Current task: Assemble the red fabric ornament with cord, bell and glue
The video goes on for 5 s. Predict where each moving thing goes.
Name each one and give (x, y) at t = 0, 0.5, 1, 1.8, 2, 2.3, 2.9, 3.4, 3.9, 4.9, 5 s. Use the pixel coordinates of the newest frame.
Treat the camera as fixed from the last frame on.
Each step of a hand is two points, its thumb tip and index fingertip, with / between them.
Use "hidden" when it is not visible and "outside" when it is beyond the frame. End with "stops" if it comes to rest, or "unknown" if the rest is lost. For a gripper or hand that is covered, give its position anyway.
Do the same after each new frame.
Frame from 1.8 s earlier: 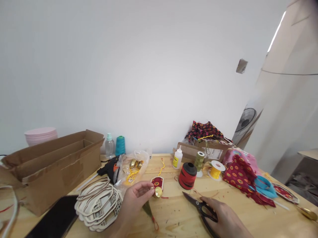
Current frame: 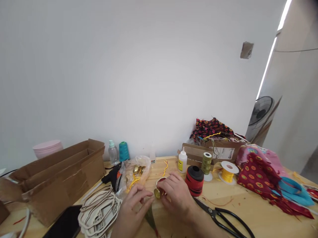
gold bell: (158, 193) (161, 196) (163, 201) (160, 210) (160, 209) (162, 211) (162, 208) (158, 212) (166, 198) (162, 212) (163, 212)
red fabric ornament with wooden frame: (161, 182) (163, 185) (164, 187) (162, 188) (161, 188) (162, 189) (162, 188) (162, 189) (162, 191) stops
left hand: (153, 197)/(153, 196) (157, 201)/(161, 206) (158, 205)/(161, 209) (157, 198)/(156, 194) (156, 196)/(156, 194) (159, 200)/(158, 196) (158, 201)/(157, 195) (160, 200)/(160, 204) (157, 192)/(157, 202) (157, 195)/(159, 204) (157, 195)/(160, 203)
right hand: (164, 190)/(157, 190) (168, 199)/(161, 196) (165, 208)/(159, 204) (157, 201)/(156, 204) (158, 200)/(157, 203) (158, 203)/(158, 204) (159, 198)/(158, 200) (159, 203)/(157, 206) (156, 200)/(156, 198) (160, 201)/(158, 207) (159, 201)/(158, 208)

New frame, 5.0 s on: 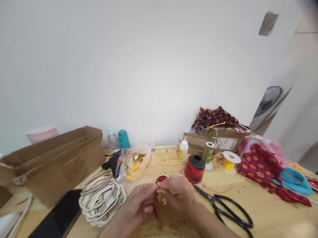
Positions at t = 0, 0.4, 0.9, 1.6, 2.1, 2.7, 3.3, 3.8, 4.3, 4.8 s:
gold bell: (162, 199) (163, 200) (162, 197) (159, 197) (164, 198) (163, 206) (165, 201) (164, 202) (165, 204) (164, 207)
left hand: (156, 184)/(159, 191) (158, 185)/(161, 192) (158, 185)/(160, 188) (157, 182)/(159, 189) (160, 186)/(160, 196) (162, 190)/(161, 200) (160, 188)/(159, 197) (160, 189)/(158, 198) (161, 188)/(160, 198) (161, 190)/(159, 201)

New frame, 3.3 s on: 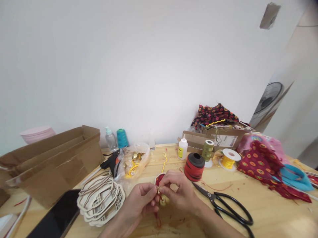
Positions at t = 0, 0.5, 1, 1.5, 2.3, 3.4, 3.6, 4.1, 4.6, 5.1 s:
gold bell: (163, 200) (163, 201) (163, 204) (163, 206) (166, 203) (163, 203) (161, 200) (158, 193) (162, 196) (160, 186)
left hand: (159, 187)/(158, 196) (158, 189)/(157, 197) (159, 188)/(159, 197) (160, 189)/(158, 200) (159, 188)/(160, 198) (155, 184)/(158, 194) (155, 183)/(156, 184) (157, 182)/(155, 189) (159, 186)/(157, 190) (160, 186)/(162, 184)
right hand: (158, 187)/(159, 194) (157, 188)/(158, 196) (161, 190)/(159, 195) (161, 193)/(159, 198) (160, 190)/(160, 197) (159, 189)/(158, 194) (158, 187)/(158, 190) (157, 186)/(157, 185) (162, 188)/(160, 192) (164, 185)/(159, 187)

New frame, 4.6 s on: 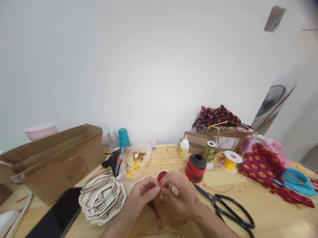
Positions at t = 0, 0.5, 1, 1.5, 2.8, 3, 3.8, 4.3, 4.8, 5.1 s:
gold bell: (163, 196) (162, 187) (161, 186) (160, 189) (175, 216) (174, 213) hidden hidden hidden (168, 188)
red fabric ornament with wooden frame: (162, 177) (164, 176) (163, 178) (162, 179) (164, 185) (164, 185) (170, 176) (166, 175) (167, 180) (170, 182)
left hand: (160, 187)/(159, 190) (161, 187)/(164, 185) (161, 191)/(162, 193) (161, 194)/(161, 197) (179, 227)/(176, 208) (182, 230)/(179, 211) (176, 180)/(179, 188) (171, 183)/(174, 191) (169, 180)/(175, 185) (170, 180)/(173, 176)
right hand: (164, 189)/(162, 192) (166, 185)/(161, 187) (165, 192)/(160, 195) (162, 196)/(162, 201) (177, 194)/(174, 194) (182, 216)/(178, 210) (175, 178)/(172, 180) (173, 184)/(168, 178) (170, 181)/(167, 177) (171, 177)/(169, 179)

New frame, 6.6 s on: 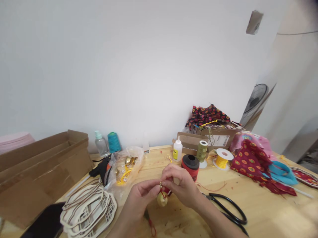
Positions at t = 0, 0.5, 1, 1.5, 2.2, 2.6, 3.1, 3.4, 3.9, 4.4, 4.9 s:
gold bell: (162, 199) (159, 196) (160, 196) (159, 196) (158, 200) (156, 198) (158, 200) (158, 200) (158, 201) (158, 197) (157, 193)
left hand: (161, 185)/(165, 182) (161, 184)/(161, 183) (161, 184)/(163, 182) (161, 184)/(166, 182) (161, 187)/(168, 190) (159, 186)/(165, 186) (160, 184)/(168, 189) (160, 184)/(167, 191) (160, 186)/(164, 197) (159, 183)/(164, 181) (157, 185)/(159, 182)
right hand: (161, 182)/(160, 185) (160, 186)/(156, 183) (159, 189)/(155, 182) (159, 187)/(155, 181) (160, 189)/(156, 186) (160, 189)/(156, 184) (165, 183)/(160, 185) (165, 183)/(160, 185) (166, 183)/(159, 188) (165, 181)/(159, 184) (162, 183)/(156, 185)

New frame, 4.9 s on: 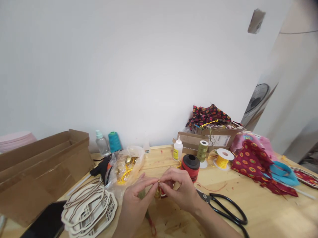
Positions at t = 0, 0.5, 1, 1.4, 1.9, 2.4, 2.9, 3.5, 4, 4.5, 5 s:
gold bell: (158, 193) (158, 192) (162, 194) (162, 193) (158, 183) (160, 192) (159, 189) (161, 194) (163, 191) (166, 194) (161, 191)
red fabric ornament with wooden frame: (163, 190) (164, 190) (165, 189) (166, 189) (164, 185) (166, 179) (162, 182) (161, 182) (164, 182) (165, 177) (163, 176)
left hand: (157, 185)/(160, 182) (156, 184)/(158, 180) (154, 178)/(156, 175) (164, 198)/(165, 190) (157, 187)/(157, 171) (159, 194)/(168, 183) (161, 193)/(164, 188) (160, 199)/(167, 189) (166, 197)/(163, 191) (162, 187)/(165, 188) (157, 182)/(160, 183)
right hand: (162, 183)/(157, 184) (160, 182)/(157, 185) (164, 175)/(161, 179) (166, 180)/(166, 189) (158, 181)/(158, 192) (159, 189)/(158, 194) (168, 181)/(166, 191) (166, 190)/(164, 196) (168, 179)/(167, 188) (162, 184)/(161, 186) (159, 183)/(155, 183)

